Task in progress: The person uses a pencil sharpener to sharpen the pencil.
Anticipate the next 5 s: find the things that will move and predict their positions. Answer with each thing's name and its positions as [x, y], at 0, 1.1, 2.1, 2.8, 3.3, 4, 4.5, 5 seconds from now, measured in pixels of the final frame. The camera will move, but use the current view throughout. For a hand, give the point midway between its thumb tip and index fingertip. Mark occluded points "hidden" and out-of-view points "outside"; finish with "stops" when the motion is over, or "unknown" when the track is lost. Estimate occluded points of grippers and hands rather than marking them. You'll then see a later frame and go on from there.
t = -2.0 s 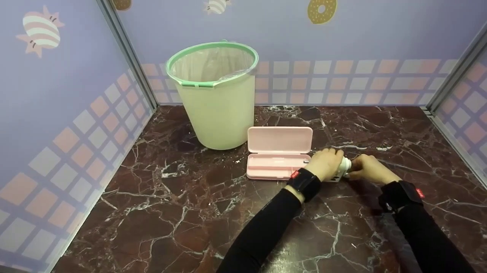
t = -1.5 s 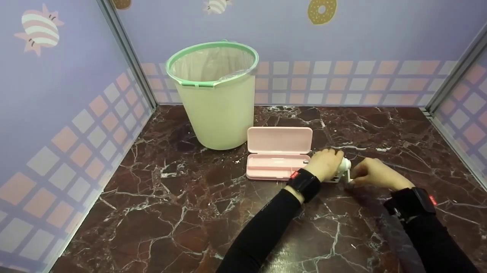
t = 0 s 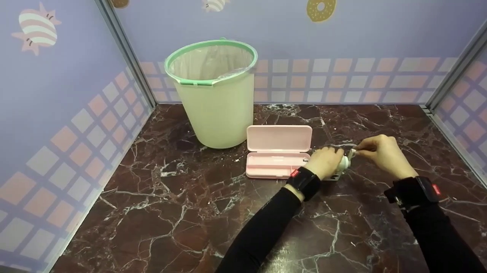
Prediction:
right hand: [352, 150] [343, 164] [347, 178] [353, 165] [354, 154] [347, 144] [343, 150] [343, 170]

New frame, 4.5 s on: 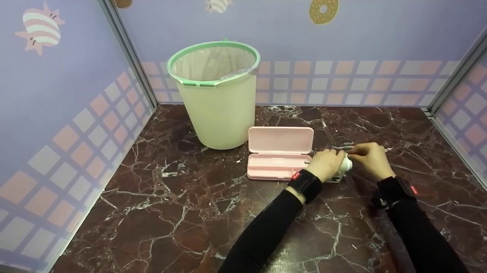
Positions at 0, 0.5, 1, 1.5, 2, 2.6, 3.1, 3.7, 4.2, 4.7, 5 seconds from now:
right hand: [345, 152] [345, 172] [351, 179] [356, 174] [356, 160] [351, 148] [344, 154] [346, 177] [353, 178] [355, 176] [357, 170]

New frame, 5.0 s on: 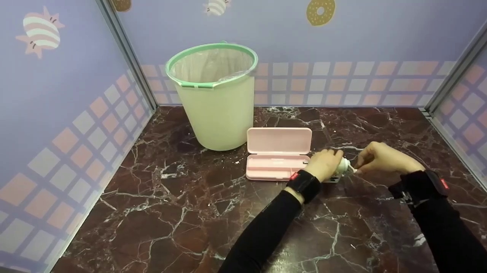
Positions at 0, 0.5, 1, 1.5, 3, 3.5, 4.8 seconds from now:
right hand: [354, 170] [354, 162] [352, 153] [348, 148] [352, 178] [355, 172] [343, 154]

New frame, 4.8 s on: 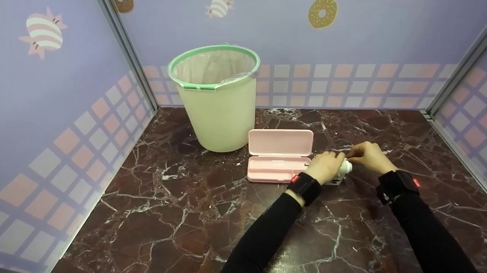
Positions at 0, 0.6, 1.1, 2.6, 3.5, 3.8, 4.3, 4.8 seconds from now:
left hand: [336, 162] [337, 162] [336, 162] [337, 162] [336, 162] [336, 162] [322, 160] [287, 153]
right hand: [345, 156] [345, 170] [350, 180] [348, 150] [343, 171] [344, 170] [333, 162] [327, 163]

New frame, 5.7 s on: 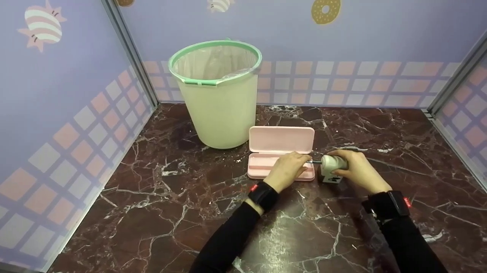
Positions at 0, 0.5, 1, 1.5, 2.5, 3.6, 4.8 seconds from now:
black pencil: [314, 162] [315, 162] [313, 163] [269, 155] [265, 151] [264, 159] [240, 166]
pink pencil case: [282, 153] [282, 153] [282, 153] [282, 153] [282, 153] [281, 154] [256, 162]
left hand: [306, 161] [306, 160] [305, 160] [259, 153] [254, 153] [249, 155] [223, 163]
right hand: [327, 160] [327, 161] [327, 161] [329, 161] [327, 160] [306, 172] [286, 177]

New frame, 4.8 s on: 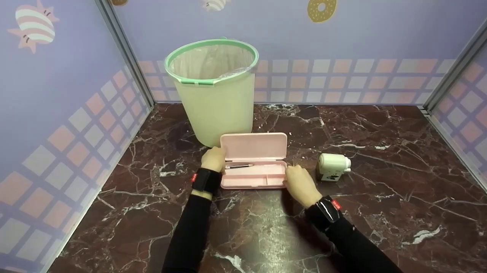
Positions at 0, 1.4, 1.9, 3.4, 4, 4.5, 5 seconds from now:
pale green hand-crank pencil sharpener: [332, 167] [329, 166] [322, 162] [311, 170] [308, 160] [305, 156] [306, 154]
left hand: [221, 163] [275, 160] [287, 160] [299, 169] [296, 155] [301, 157] [297, 155]
right hand: [285, 176] [325, 161] [321, 155] [306, 167] [307, 157] [304, 154] [302, 149]

